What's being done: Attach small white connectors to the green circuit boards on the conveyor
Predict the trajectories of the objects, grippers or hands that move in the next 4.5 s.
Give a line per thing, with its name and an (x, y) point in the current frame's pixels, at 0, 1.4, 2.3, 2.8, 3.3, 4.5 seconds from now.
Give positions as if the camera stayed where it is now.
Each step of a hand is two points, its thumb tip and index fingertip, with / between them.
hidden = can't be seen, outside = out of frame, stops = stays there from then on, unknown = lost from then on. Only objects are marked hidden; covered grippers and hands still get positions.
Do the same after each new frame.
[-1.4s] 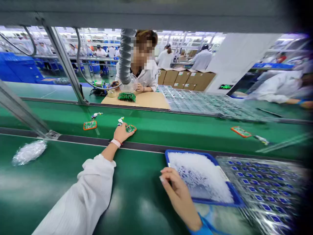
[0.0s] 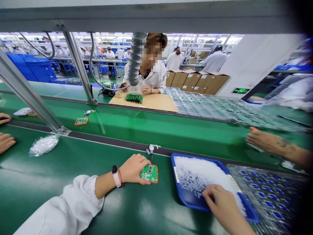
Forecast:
green circuit board in orange casing: (149, 173) (148, 179) (150, 178) (150, 177) (149, 177) (150, 166)
left hand: (151, 187)/(151, 166) (151, 172)/(151, 175) (149, 169)/(149, 166) (149, 166)/(149, 163) (151, 167)/(152, 169) (150, 169)/(150, 154)
right hand: (205, 191)/(205, 198) (153, 172)/(152, 177) (188, 178)/(186, 182) (210, 195)/(211, 201) (169, 175)/(168, 179) (170, 169)/(165, 166)

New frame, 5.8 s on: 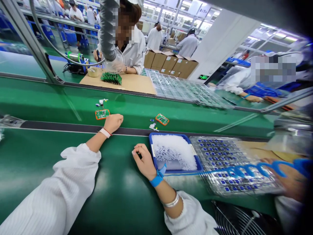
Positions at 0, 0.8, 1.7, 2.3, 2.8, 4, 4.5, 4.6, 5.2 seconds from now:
green circuit board in orange casing: (162, 119) (162, 119) (132, 114) (143, 146) (127, 160) (131, 155) (124, 157) (121, 158) (124, 158)
left hand: (120, 121)/(121, 125) (147, 124)/(147, 118) (131, 118)/(125, 111) (128, 152)/(132, 139) (133, 151)/(134, 153) (131, 152)/(131, 151) (131, 150)/(131, 152) (132, 150)/(133, 152) (130, 151)/(130, 153)
right hand: (134, 151)/(133, 154) (134, 153)/(133, 156) (164, 150)/(162, 151) (174, 161)/(173, 165) (136, 151)/(135, 154) (172, 161)/(172, 165) (151, 153)/(150, 157) (138, 152)/(138, 156) (135, 152)/(134, 156)

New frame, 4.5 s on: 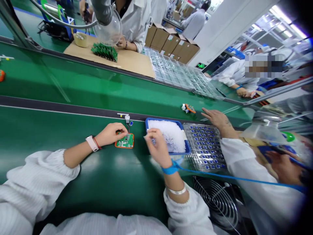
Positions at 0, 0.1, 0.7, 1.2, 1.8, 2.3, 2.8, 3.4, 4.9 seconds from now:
green circuit board in orange casing: (125, 140) (122, 142) (123, 142) (134, 139) (113, 95) (96, 88) (65, 71) stops
left hand: (127, 133)/(127, 136) (128, 134)/(128, 136) (126, 134)/(125, 137) (126, 147)/(129, 130) (111, 101)/(109, 88) (112, 100)/(113, 93) (114, 104)/(115, 101) (114, 105)/(114, 102) (122, 91)/(123, 89)
right hand: (147, 137)/(146, 140) (134, 136)/(133, 139) (130, 136)/(129, 139) (166, 135)/(165, 136) (164, 142)/(163, 145) stops

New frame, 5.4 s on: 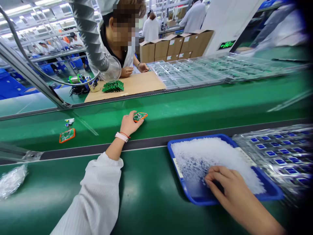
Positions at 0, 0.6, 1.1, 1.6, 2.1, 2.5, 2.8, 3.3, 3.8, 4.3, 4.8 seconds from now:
green circuit board in orange casing: (140, 117) (143, 139) (146, 176) (143, 188) (142, 189) (141, 187) (145, 185) (142, 182) (142, 181) (142, 178) (138, 188)
left hand: (142, 120)/(136, 112) (143, 143)/(141, 127) (144, 177)/(148, 157) (142, 188)/(147, 165) (144, 190)/(147, 165) (144, 188)/(147, 165) (143, 187)/(145, 164) (142, 186)/(145, 164) (142, 186)/(145, 164) (143, 186)/(145, 163) (141, 175)/(144, 172)
right hand: (206, 179)/(205, 183) (206, 178)/(206, 183) (206, 178)/(205, 183) (206, 177)/(205, 184) (208, 177)/(207, 183) (206, 183)/(212, 189) (209, 185)/(210, 190) (209, 187)/(210, 191) (215, 183)/(213, 185) (211, 184)/(212, 191) (146, 174)/(145, 178)

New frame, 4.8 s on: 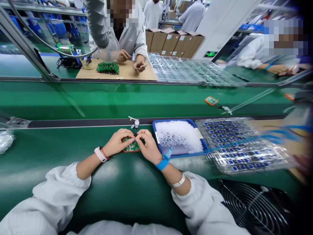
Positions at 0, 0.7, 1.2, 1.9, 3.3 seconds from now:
left hand: (133, 140)/(135, 139) (132, 138)/(133, 141) (132, 135)/(132, 137) (130, 131)/(129, 135) (133, 138)/(132, 139)
right hand: (137, 139)/(137, 141) (137, 139)/(136, 143) (172, 138)/(171, 141) (176, 147)/(176, 151) (137, 139)/(136, 142)

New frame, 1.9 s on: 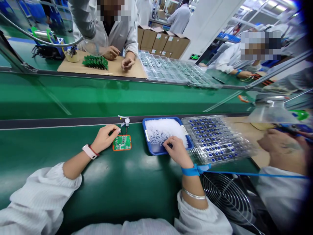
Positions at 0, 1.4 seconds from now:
left hand: (119, 130)/(119, 133) (123, 136)/(122, 137)
right hand: (165, 144)/(164, 147) (127, 137)/(126, 140)

